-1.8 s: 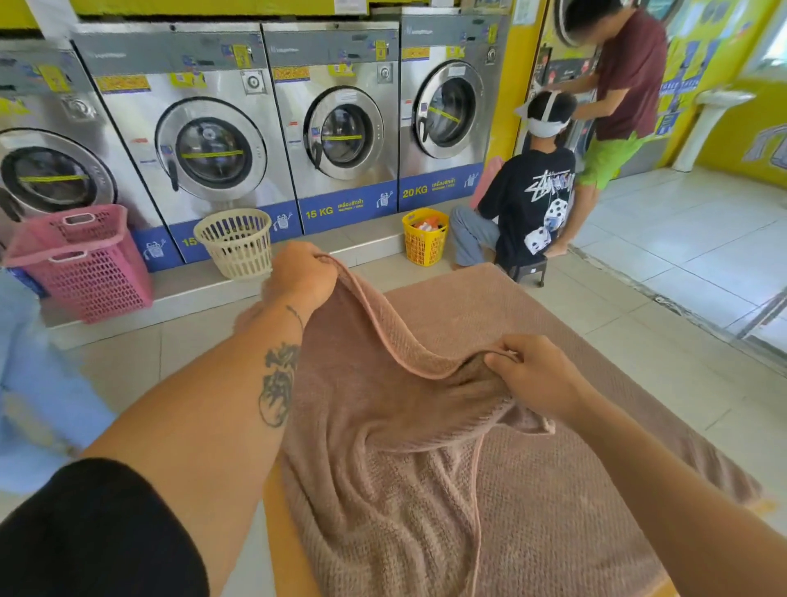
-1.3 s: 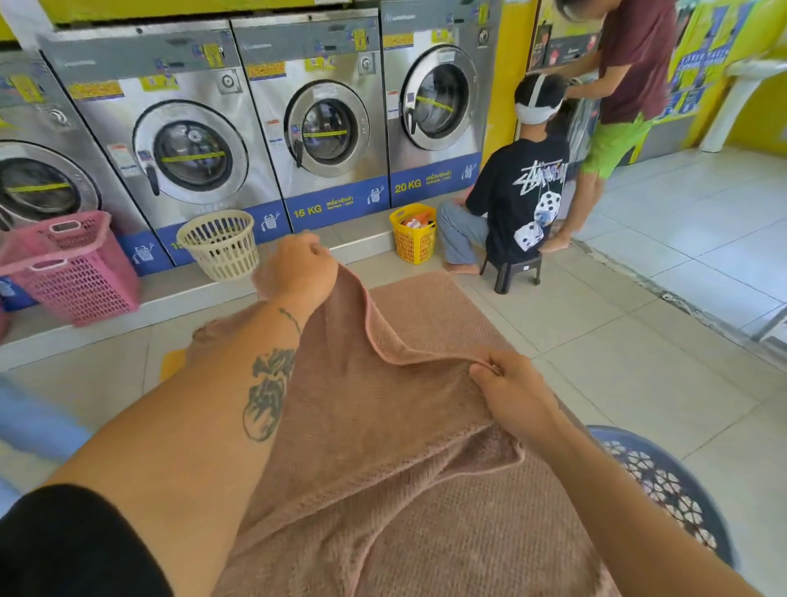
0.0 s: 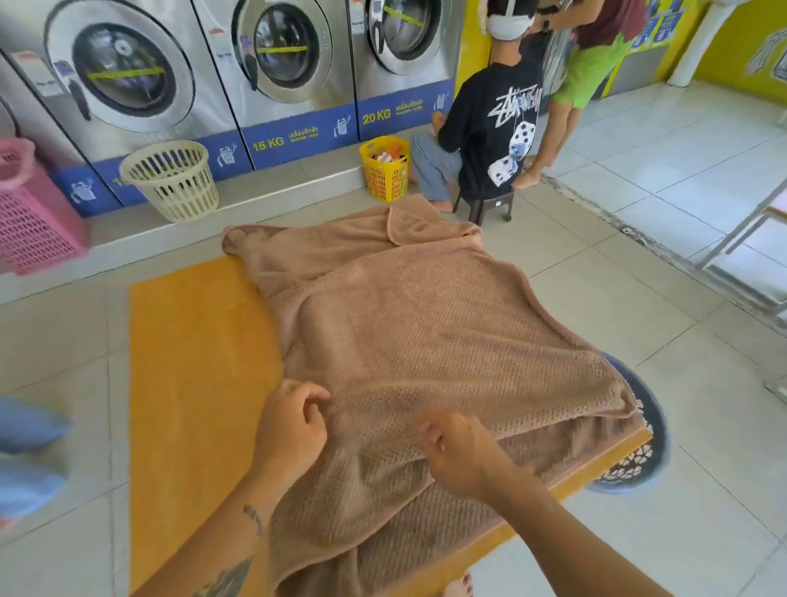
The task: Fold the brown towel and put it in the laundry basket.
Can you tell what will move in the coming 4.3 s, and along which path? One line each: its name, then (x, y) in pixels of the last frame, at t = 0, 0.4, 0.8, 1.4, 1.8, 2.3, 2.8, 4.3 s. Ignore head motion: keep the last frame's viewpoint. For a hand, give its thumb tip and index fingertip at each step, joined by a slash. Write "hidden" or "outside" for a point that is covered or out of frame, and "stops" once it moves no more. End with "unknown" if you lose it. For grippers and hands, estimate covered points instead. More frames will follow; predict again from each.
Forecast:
brown towel: (424, 363) (368, 396) (352, 428) (347, 374) (313, 350) (263, 382) (243, 420) (306, 397)
left hand: (311, 403)/(325, 395) (263, 507)/(289, 464) (205, 514)/(235, 496) (219, 393)/(253, 377) (232, 362)/(248, 370) (162, 382)/(148, 392) (116, 438)/(132, 437) (399, 393)/(413, 387)
right hand: (425, 441)/(409, 427) (320, 587)/(328, 491) (278, 558)/(278, 504) (223, 501)/(272, 452) (246, 480)/(241, 465) (181, 545)/(203, 519) outside (508, 491)/(500, 443)

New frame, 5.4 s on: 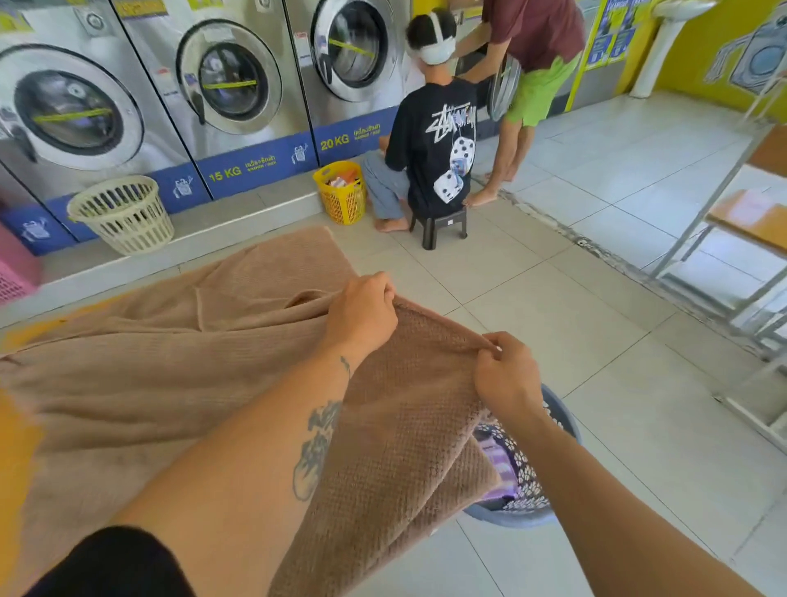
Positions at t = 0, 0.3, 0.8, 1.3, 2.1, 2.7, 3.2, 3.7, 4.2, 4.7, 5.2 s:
brown towel: (246, 394) (279, 393) (282, 393) (245, 360) (280, 292) (299, 294) (285, 298) (237, 348) (231, 400) (203, 423) (157, 431)
left hand: (389, 285)/(393, 293) (426, 347)/(438, 331) (365, 331)/(380, 330) (232, 313)/(236, 293) (267, 203)/(280, 191) (319, 227)/(330, 209) (295, 263)/(306, 259) (265, 348)/(272, 338) (145, 452)/(160, 441) (25, 435)/(50, 425) (72, 437)/(72, 420)
right hand: (496, 351)/(479, 340) (516, 421)/(515, 416) (459, 379)/(444, 363) (312, 301)/(294, 293) (335, 211)/(327, 208) (372, 250)/(373, 251) (348, 267)/(347, 256) (326, 336)/(320, 315) (263, 424)/(254, 391) (131, 449)/(134, 416) (73, 475)/(86, 464)

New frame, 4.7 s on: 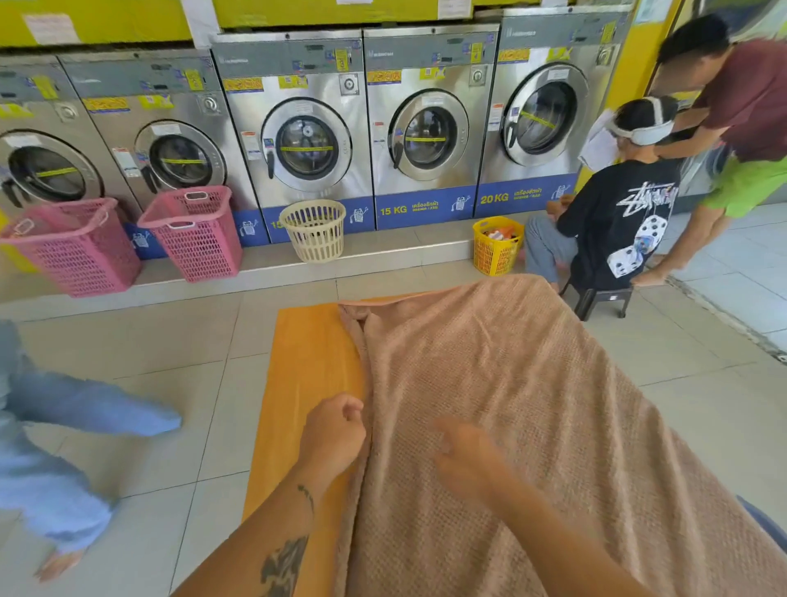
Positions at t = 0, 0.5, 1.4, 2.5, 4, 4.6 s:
brown towel: (516, 449) (461, 440) (423, 428) (360, 391) (388, 460) (545, 420)
left hand: (353, 406)/(365, 403) (357, 417)/(358, 401) (305, 384)/(331, 370) (281, 337)/(313, 323) outside outside
right hand: (444, 450)/(433, 418) (374, 454)/(383, 448) (317, 460)/(318, 451) (269, 443)/(301, 427) outside outside

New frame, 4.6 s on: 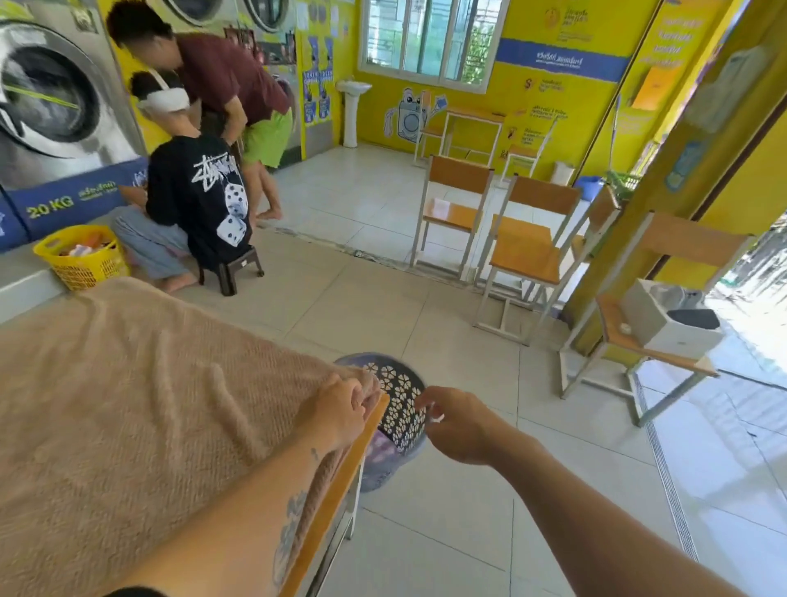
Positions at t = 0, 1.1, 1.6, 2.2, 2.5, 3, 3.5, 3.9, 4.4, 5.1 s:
brown towel: (141, 425) (196, 432) (188, 458) (166, 495) (191, 481) (165, 451) (171, 441) (161, 441) (82, 543) (61, 570)
left hand: (362, 400)/(362, 397) (378, 399)/(379, 402) (392, 406)/(373, 390) (384, 454)/(356, 419) (386, 381)/(374, 371) (322, 358)/(273, 346) (320, 362)/(281, 352) (279, 343)/(262, 341) (231, 414)/(209, 401) outside
right hand: (431, 421)/(414, 401) (401, 379)/(383, 392) (402, 368)/(386, 371) (412, 374)/(396, 382) (391, 347)/(371, 352) (348, 315)/(328, 320) (329, 311)/(300, 321) (285, 314)/(239, 306) (206, 320)/(192, 320) (141, 296)/(138, 293)

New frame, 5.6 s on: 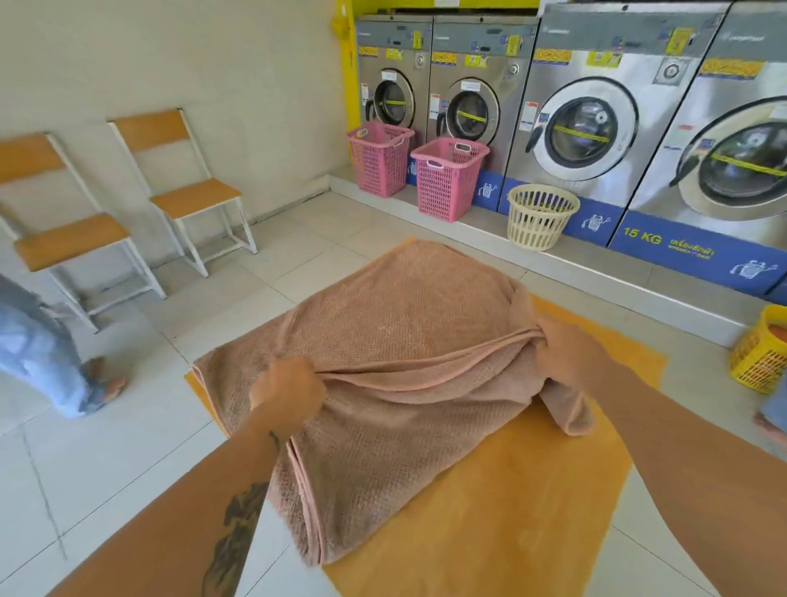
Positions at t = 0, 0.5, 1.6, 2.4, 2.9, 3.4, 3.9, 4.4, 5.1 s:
brown towel: (393, 375) (395, 363) (318, 345) (354, 382) (363, 374) (427, 362) (422, 367) (442, 369) (412, 376)
left hand: (300, 383)/(313, 387) (247, 366)/(260, 367) (244, 329)/(254, 318) (338, 379)/(335, 373) (422, 322)/(438, 303) (446, 286)/(453, 278) (443, 294)/(448, 287) (451, 301)/(456, 285) (467, 367)/(475, 355)
right hand: (536, 341)/(531, 338) (551, 294)/(555, 282) (361, 284)/(360, 253) (410, 411)/(402, 395) (439, 353)/(448, 354) (529, 267)/(524, 263) (508, 337)/(513, 338) (529, 299)/(553, 297) (599, 401)/(597, 389)

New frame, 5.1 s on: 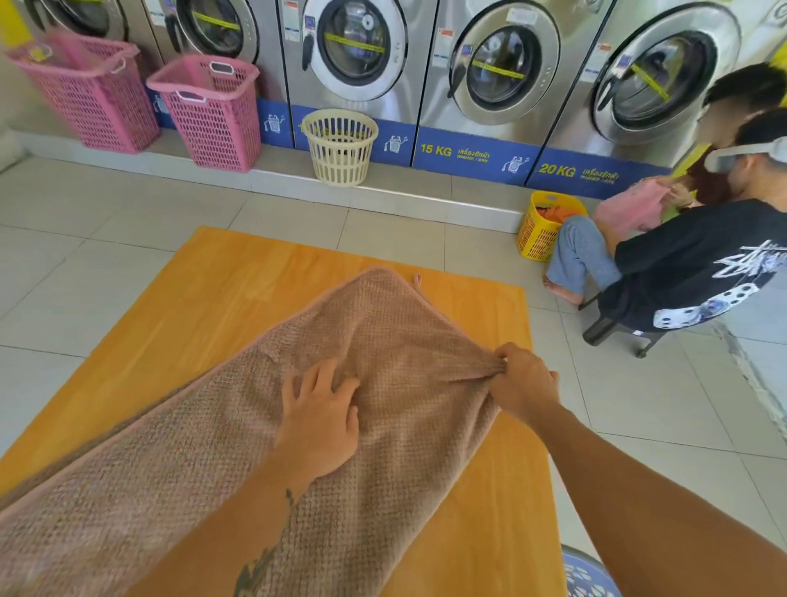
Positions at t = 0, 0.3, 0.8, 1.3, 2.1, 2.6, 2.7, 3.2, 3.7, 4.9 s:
brown towel: (289, 455) (279, 479) (249, 528) (201, 548) (283, 475) (284, 445) (285, 442) (263, 480) (206, 540) outside
left hand: (359, 407)/(360, 381) (363, 437)/(367, 402) (336, 487)/(357, 464) outside/(123, 525) (256, 507)/(220, 449) (271, 483)/(230, 434) (271, 480)/(229, 434) (199, 567)/(202, 510) outside outside
right hand: (506, 380)/(495, 363) (538, 378)/(539, 384) (467, 465)/(446, 416) (273, 575)/(327, 508) (421, 389)/(436, 358) (403, 340)/(407, 304) (398, 338)/(404, 302) (324, 563)/(314, 519) outside outside

